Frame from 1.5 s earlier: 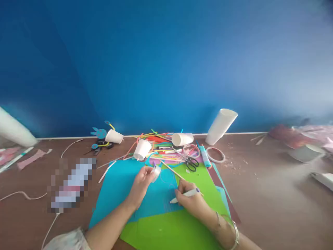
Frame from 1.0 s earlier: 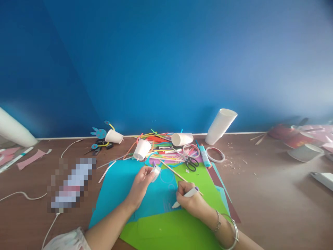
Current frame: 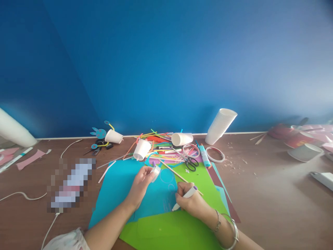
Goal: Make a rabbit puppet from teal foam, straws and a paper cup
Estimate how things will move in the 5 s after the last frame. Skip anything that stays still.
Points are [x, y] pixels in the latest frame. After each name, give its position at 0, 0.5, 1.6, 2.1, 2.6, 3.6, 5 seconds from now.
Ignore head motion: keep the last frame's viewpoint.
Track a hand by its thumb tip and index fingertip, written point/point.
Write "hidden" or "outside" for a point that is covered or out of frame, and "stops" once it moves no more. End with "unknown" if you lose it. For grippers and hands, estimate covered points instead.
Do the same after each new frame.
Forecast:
white marker with purple end: [185, 198] [184, 197] [181, 197] [181, 198] [181, 199] [192, 179] [170, 170]
left hand: [154, 171]/[154, 173] [154, 171]/[154, 172] [154, 171]/[154, 172] [153, 171]/[154, 172] [154, 171]/[154, 172] [160, 176]/[158, 174] [156, 164]/[158, 166]
right hand: [177, 196]/[183, 198] [175, 195]/[182, 198] [170, 193]/[177, 197] [171, 196]/[178, 199] [172, 196]/[179, 199] [187, 170]/[194, 186] [175, 172]/[169, 170]

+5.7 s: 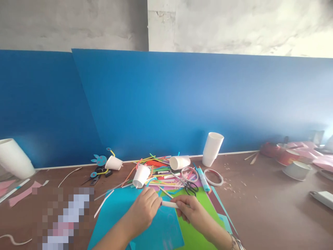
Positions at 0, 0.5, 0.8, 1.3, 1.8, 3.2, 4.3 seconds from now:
white marker with purple end: [170, 204] [168, 204] [164, 192] stops
white paper cup with orange straw: [141, 176] [141, 176] [141, 176] [142, 174] [130, 170] stops
left hand: [160, 203]/[160, 207] [157, 202]/[157, 206] [150, 196]/[151, 199] [144, 179]/[138, 168] [133, 172]/[124, 165] [131, 173]/[123, 167] [156, 183]/[160, 181]
right hand: [174, 201]/[171, 204] [170, 200]/[169, 206] [190, 186]/[187, 192] [186, 182]/[183, 185] [178, 176]/[172, 176] unknown

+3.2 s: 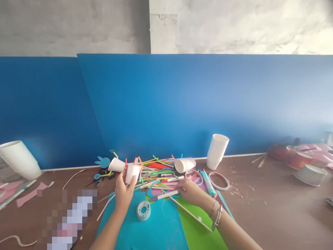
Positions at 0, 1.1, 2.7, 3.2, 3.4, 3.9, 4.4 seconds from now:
white marker with purple end: [167, 195] [167, 195] [169, 189] stops
white marker with red end: hidden hidden [182, 171] [193, 193] [193, 197] [194, 194] [189, 203]
thin white tape ring: [194, 178] [194, 178] [175, 174] [176, 175] [178, 170] hidden hidden
left hand: [133, 175]/[125, 169] [159, 185]/[163, 184] [167, 200]/[170, 199] [167, 187]/[174, 180] [181, 182]/[179, 177] [177, 178]/[178, 173] [178, 171]/[179, 169]

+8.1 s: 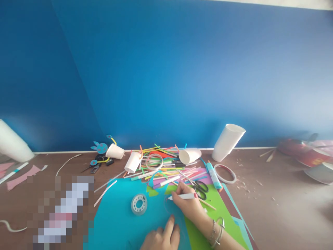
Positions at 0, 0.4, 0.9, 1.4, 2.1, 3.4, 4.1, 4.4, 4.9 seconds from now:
white marker with red end: [183, 197] [184, 197] [183, 197] [182, 197] [189, 196] [189, 196] [190, 197] [189, 197] [191, 193]
right hand: [174, 193]/[180, 198] [176, 194]/[180, 198] [175, 196]/[179, 199] [173, 195]/[177, 199] [179, 192]/[185, 197] [179, 192]/[186, 198] [182, 194]/[187, 198] [180, 195]/[186, 199] [179, 187]/[185, 195]

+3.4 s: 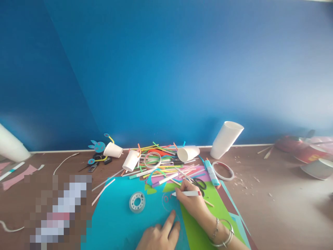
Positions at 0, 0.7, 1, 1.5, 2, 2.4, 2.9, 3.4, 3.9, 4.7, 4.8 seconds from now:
white marker with red end: [187, 194] [188, 194] [187, 194] [189, 190] [188, 200] stops
right hand: [177, 190]/[184, 195] [180, 191]/[185, 195] [179, 192]/[184, 196] [177, 185]/[183, 192] [175, 194]/[182, 199] [173, 194]/[180, 201] [174, 195]/[180, 202] [173, 195]/[180, 201] [175, 195]/[182, 201] stops

